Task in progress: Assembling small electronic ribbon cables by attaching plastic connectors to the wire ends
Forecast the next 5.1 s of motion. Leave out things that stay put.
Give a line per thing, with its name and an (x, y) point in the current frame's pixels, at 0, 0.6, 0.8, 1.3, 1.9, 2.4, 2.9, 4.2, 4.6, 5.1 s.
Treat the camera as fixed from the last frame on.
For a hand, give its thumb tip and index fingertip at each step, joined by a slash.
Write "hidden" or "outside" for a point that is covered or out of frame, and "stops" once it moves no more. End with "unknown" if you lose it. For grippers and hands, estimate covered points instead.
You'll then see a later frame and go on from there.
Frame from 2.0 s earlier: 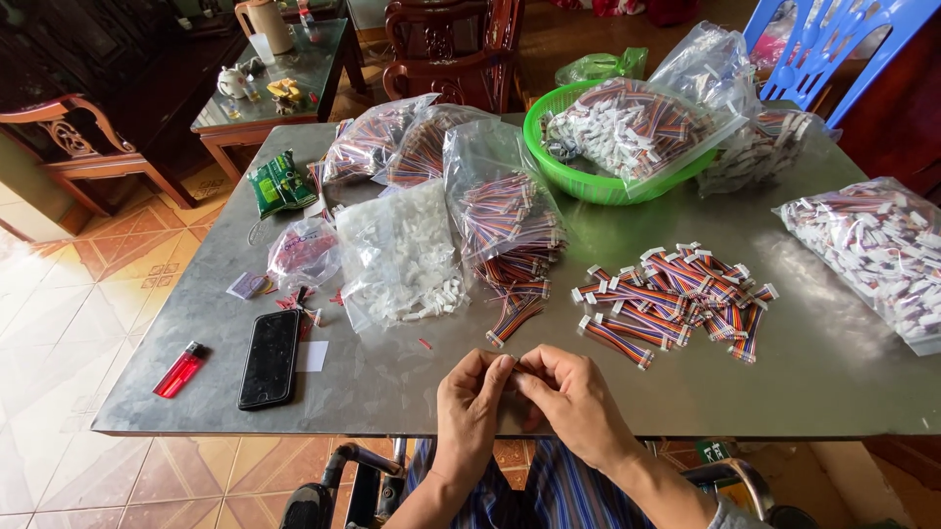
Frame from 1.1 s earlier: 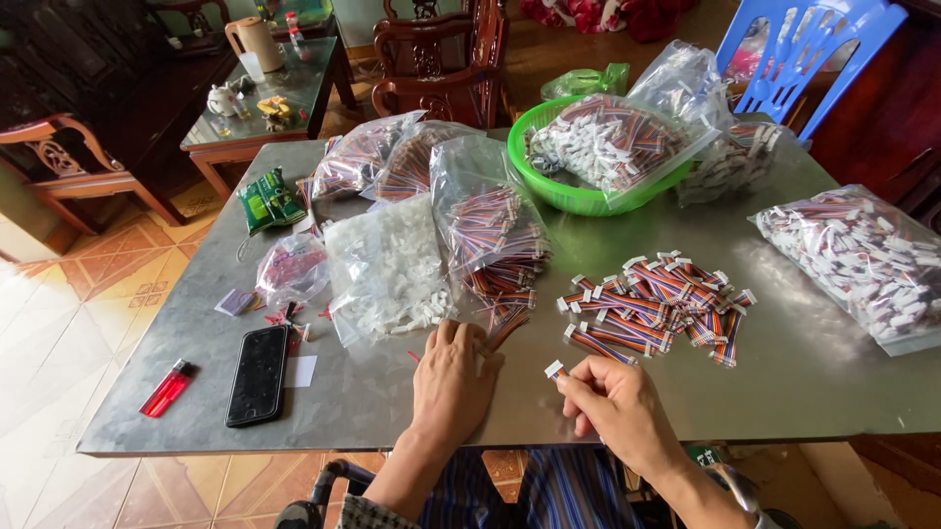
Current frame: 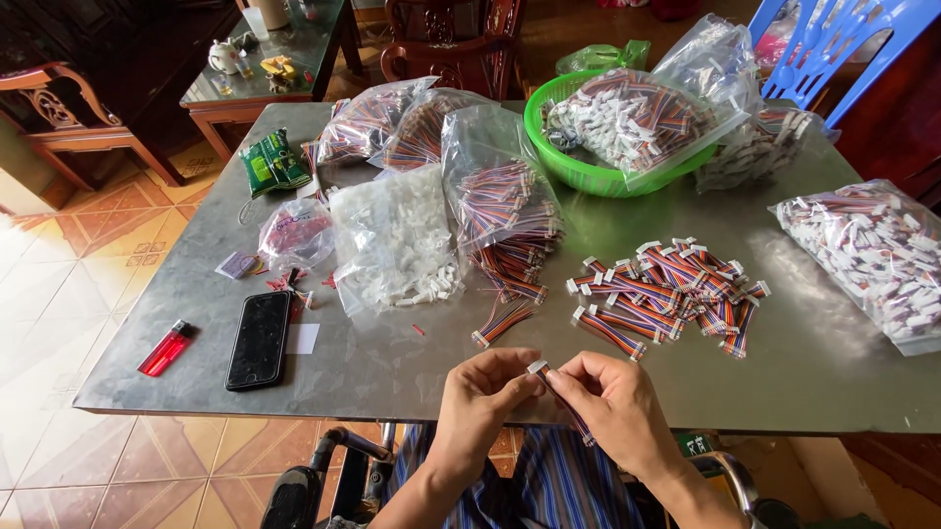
multicolored ribbon cable with white connector: (563, 401) (560, 405) (560, 406) (562, 407) (555, 387) (549, 381) (575, 351) hidden hidden hidden
multicolored ribbon cable: (503, 323) (503, 323) (503, 323) (503, 323) (503, 323) (503, 323) (503, 323) (558, 328) (552, 366) (552, 371)
left hand: (538, 375)/(540, 358) (538, 383)/(538, 367) (537, 383)/(541, 370) (540, 384)/(543, 372) (531, 371)/(542, 376) (532, 369)/(531, 383) (518, 347)/(495, 325) (531, 364)/(522, 314) (524, 392)/(517, 308) (521, 363)/(515, 355)
right hand: (550, 374)/(556, 400) (548, 380)/(561, 403) (545, 390)/(558, 407) (547, 394)/(563, 411) (552, 386)/(561, 401) (543, 386)/(556, 400) (569, 355)/(574, 381) (530, 358)/(526, 367) (529, 369)/(530, 384) (529, 366)/(546, 386)

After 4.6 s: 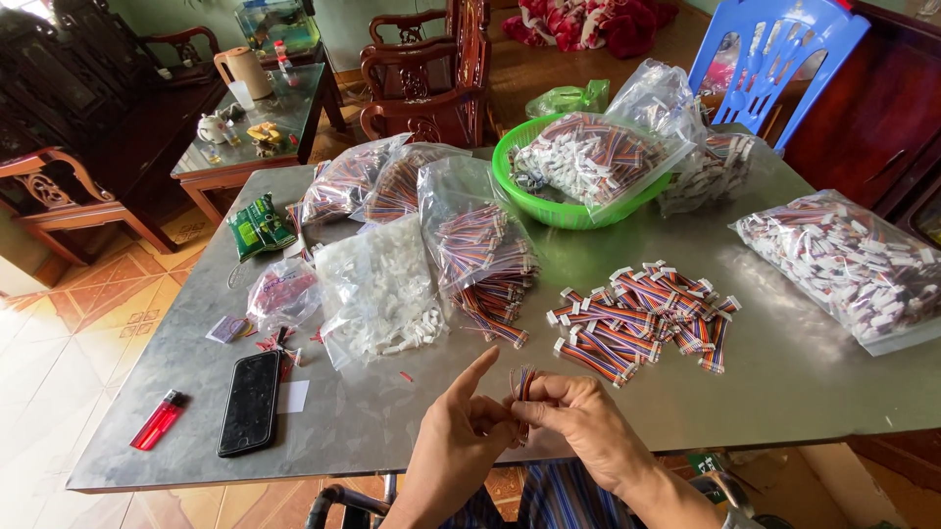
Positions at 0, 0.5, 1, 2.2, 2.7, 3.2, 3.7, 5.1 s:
multicolored ribbon cable: (522, 404) (523, 409) (525, 421) (530, 446) (535, 449) (540, 456) (509, 412) (529, 404)
left hand: (510, 430)/(496, 348) (503, 401)/(498, 395) (528, 401)/(521, 413) (531, 416)/(520, 420) (528, 406)/(524, 421) (534, 418)/(520, 427) (504, 390)/(496, 416) (499, 390)/(510, 379)
right hand: (513, 407)/(514, 422) (513, 404)/(531, 422) (514, 416)/(529, 434) (514, 425)/(542, 445) (516, 428)/(526, 445) (514, 444)/(524, 449) (511, 406)/(513, 423) (525, 401)/(522, 416)

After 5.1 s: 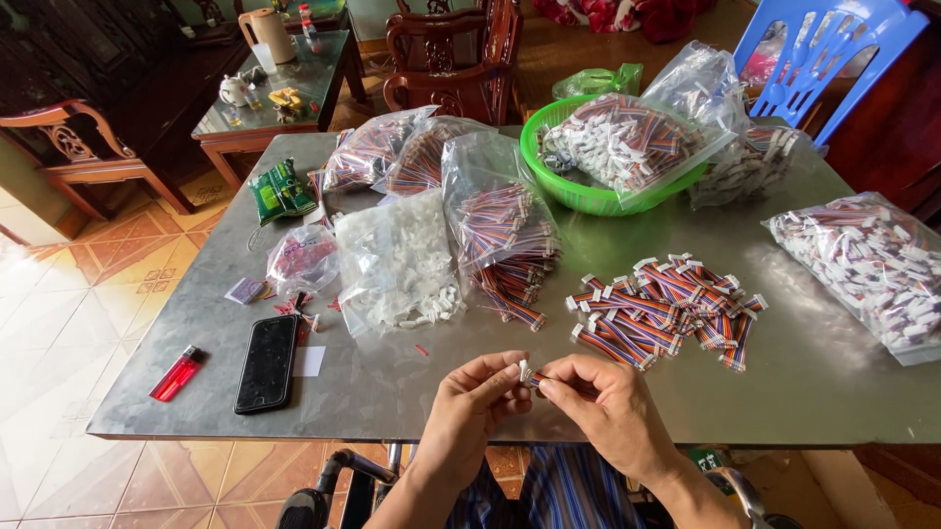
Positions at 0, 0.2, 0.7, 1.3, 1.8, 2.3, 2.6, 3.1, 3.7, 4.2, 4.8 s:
left hand: (517, 369)/(528, 359) (520, 371)/(531, 362) (517, 372)/(530, 364) (528, 376)/(525, 381) (527, 368)/(531, 382) (511, 372)/(511, 365) (518, 373)/(520, 364) (518, 374)/(526, 366) (520, 377)/(530, 372) (517, 375)/(525, 371) (515, 376)/(521, 370)

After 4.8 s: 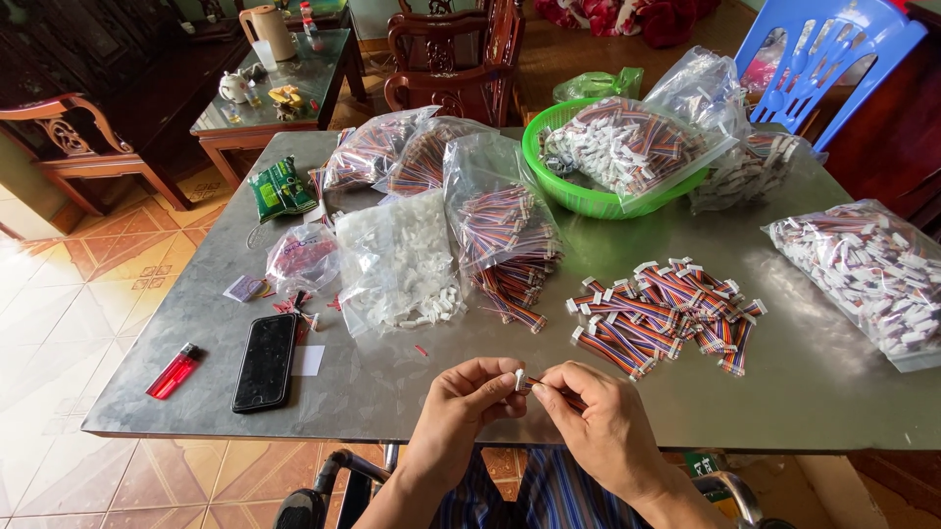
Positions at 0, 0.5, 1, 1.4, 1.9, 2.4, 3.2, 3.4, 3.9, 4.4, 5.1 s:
multicolored ribbon cable: (556, 391) (549, 397) (544, 394) (543, 396) (549, 397) (543, 397) (534, 394) (532, 389) (523, 385) (523, 386) (588, 361)
small white plastic connector: (519, 379) (521, 384) (522, 388) (521, 389) (521, 390) (520, 390) hidden hidden hidden hidden (569, 343)
left hand: (515, 378)/(521, 372) (522, 391)/(528, 376) (517, 390)/(524, 382) (517, 388)/(522, 383) (516, 391)/(521, 384) (516, 388)/(520, 383) (515, 375)/(515, 393) (515, 374)/(521, 392) (508, 365)/(504, 391) (511, 368)/(505, 394) (524, 329)/(515, 323)
right hand: (536, 388)/(545, 404) (544, 396)/(552, 418) (534, 391)/(542, 416) (531, 393)/(535, 411) (531, 402)/(540, 417) (527, 401)/(532, 414) (523, 391)/(526, 407) (524, 388)/(523, 404) (512, 390)/(510, 400) (516, 392)/(517, 408) (574, 358)/(574, 377)

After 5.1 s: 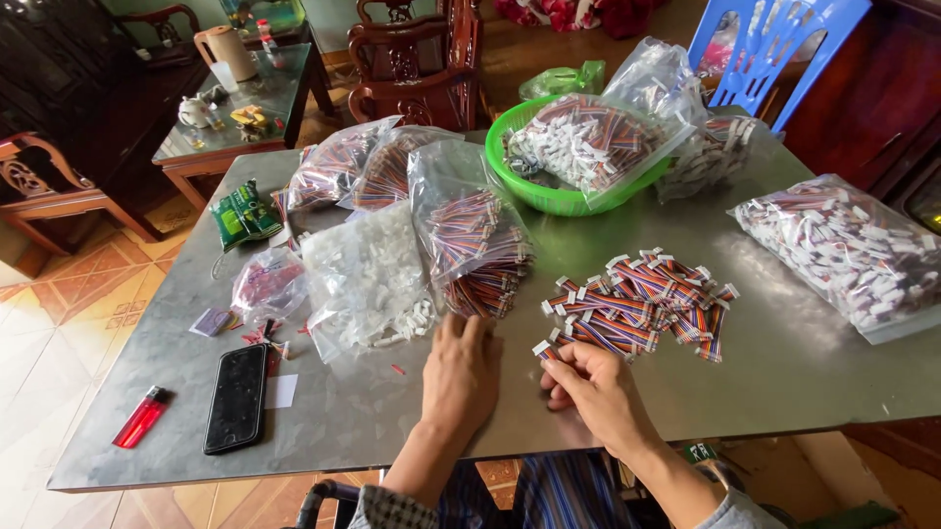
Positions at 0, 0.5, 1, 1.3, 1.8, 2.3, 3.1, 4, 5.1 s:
multicolored ribbon cable: (562, 364) (543, 376) (515, 398) (561, 355) stops
multicolored ribbon cable: hidden (450, 331) (482, 363) (484, 361) (508, 378) (510, 391) (494, 434) (509, 439) (516, 435)
small white plastic connector: (541, 348) (520, 363) (528, 355) (533, 350) stops
left hand: (496, 337)/(487, 332) (458, 363)/(467, 354) (495, 383)/(494, 401) (479, 396)/(485, 390) (493, 416)/(485, 395) (492, 427)/(489, 404) (500, 410)/(489, 418) (496, 401)/(485, 410) (495, 398)/(489, 412)
right hand: (548, 362)/(550, 382) (531, 373)/(531, 387) (505, 398)/(522, 422) (544, 355)/(549, 331) (494, 406)/(494, 409) (502, 398)/(500, 400) (486, 431)/(491, 441) (492, 421)/(508, 439) (495, 415)/(517, 434)

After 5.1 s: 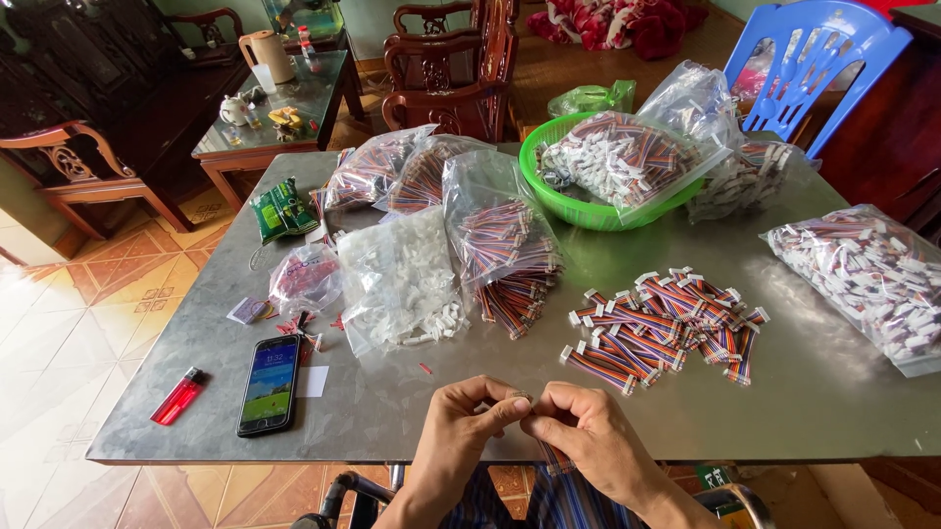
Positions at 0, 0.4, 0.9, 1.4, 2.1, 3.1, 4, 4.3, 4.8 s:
multicolored ribbon cable: (547, 439) (535, 412) (531, 407) (534, 397) (548, 382) (550, 386) (555, 400) (552, 401) (550, 408)
handful of white plastic connectors: hidden hidden hidden hidden (459, 353) (449, 337) stops
left hand: (528, 401)/(521, 414) (528, 394)/(522, 405) (522, 389)/(515, 408) (488, 366)/(464, 340) (468, 362)/(469, 351) (500, 384)/(508, 378) (515, 389)/(522, 381) (519, 393)/(527, 385) (526, 407)/(531, 390)
right hand: (525, 419)/(547, 438) (533, 410)/(556, 433) (530, 407)/(544, 427) (530, 398)/(530, 413) (544, 385)/(546, 394) (543, 386)/(548, 403) (540, 398)/(542, 410) (541, 400)/(550, 425) (547, 410)/(553, 431)

